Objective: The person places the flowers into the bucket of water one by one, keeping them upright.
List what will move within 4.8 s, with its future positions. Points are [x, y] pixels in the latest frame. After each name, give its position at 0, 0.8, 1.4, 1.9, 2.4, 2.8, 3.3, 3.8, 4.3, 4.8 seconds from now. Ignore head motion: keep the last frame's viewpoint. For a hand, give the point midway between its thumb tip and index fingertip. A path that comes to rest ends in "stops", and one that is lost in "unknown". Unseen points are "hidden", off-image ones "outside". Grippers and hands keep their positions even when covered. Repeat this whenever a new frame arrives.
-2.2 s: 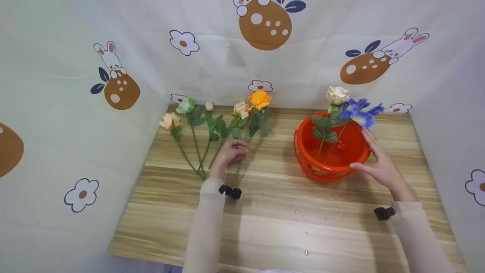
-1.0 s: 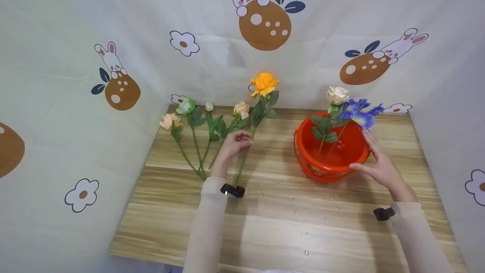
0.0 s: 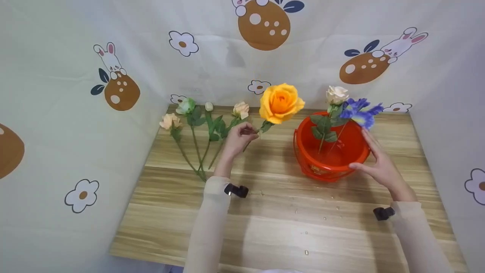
orange rose: [280, 107] [301, 121] [319, 130] [320, 133] [315, 137] [314, 125] [321, 116] [328, 100] [336, 81] [342, 70]
left hand: [254, 136] [265, 127] [283, 119] [292, 117] [304, 117] [304, 123] [307, 125] [311, 132] stops

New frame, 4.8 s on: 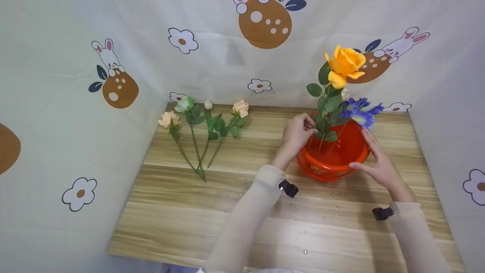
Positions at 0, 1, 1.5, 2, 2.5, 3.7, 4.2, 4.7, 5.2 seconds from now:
orange rose: [343, 70] [325, 80] stops
peach rose: [239, 110] [239, 110] [239, 110] [239, 110] [239, 110] [244, 110] [250, 107] [264, 97] [277, 102]
left hand: [312, 130] [302, 127] [275, 125] [246, 129] [226, 134] [224, 147] [229, 146] [235, 139] [242, 137]

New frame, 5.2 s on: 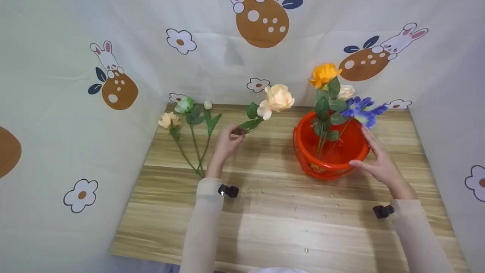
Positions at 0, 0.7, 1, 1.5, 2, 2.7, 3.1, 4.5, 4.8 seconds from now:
peach rose: [276, 101] [310, 127] [330, 138] [360, 120] [364, 91] [358, 102] [364, 104] stops
left hand: [242, 136] [266, 129] [286, 125] [320, 123] [329, 130] [326, 140] [308, 131] [217, 120] [207, 126]

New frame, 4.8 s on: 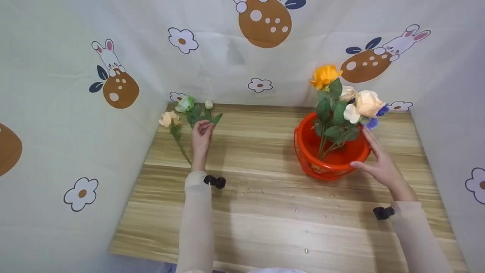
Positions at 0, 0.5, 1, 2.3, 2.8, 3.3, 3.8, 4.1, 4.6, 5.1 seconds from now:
white tulip: [208, 105] [208, 105] [205, 108] [244, 90] [264, 110] [284, 120] [315, 117] [338, 123] [382, 96] [380, 108]
left hand: [208, 126] [206, 140] [208, 145] [219, 133] [233, 130] [254, 123] [286, 115] [307, 118] [329, 132] [330, 133]

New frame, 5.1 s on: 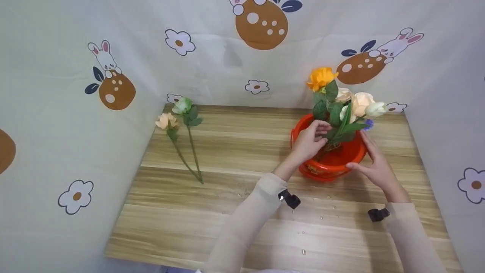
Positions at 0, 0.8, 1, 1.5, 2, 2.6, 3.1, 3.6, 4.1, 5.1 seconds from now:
white tulip: [375, 110] [391, 109] stops
green rose: [183, 107] [183, 107] [183, 107] [183, 107] [183, 107] [183, 107] [182, 107] [182, 110] [203, 103] [214, 107]
left hand: [326, 134] [265, 114] [249, 114] [215, 118] [191, 128] [183, 137] [190, 140] [194, 143] [197, 142] [204, 122]

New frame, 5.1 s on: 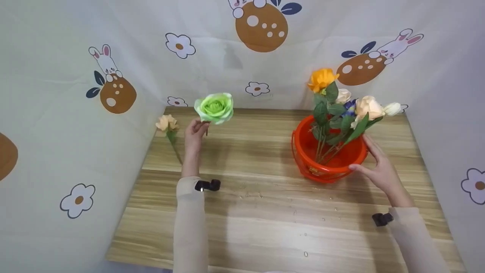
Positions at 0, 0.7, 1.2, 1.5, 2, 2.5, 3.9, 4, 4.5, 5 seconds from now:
green rose: [214, 109] [224, 121] [224, 114] [229, 108] [254, 79] [317, 71] [311, 74] stops
left hand: [204, 124] [216, 120] [234, 118] [257, 115] [284, 112] [320, 125] [298, 126] [294, 125] [269, 122] [239, 123]

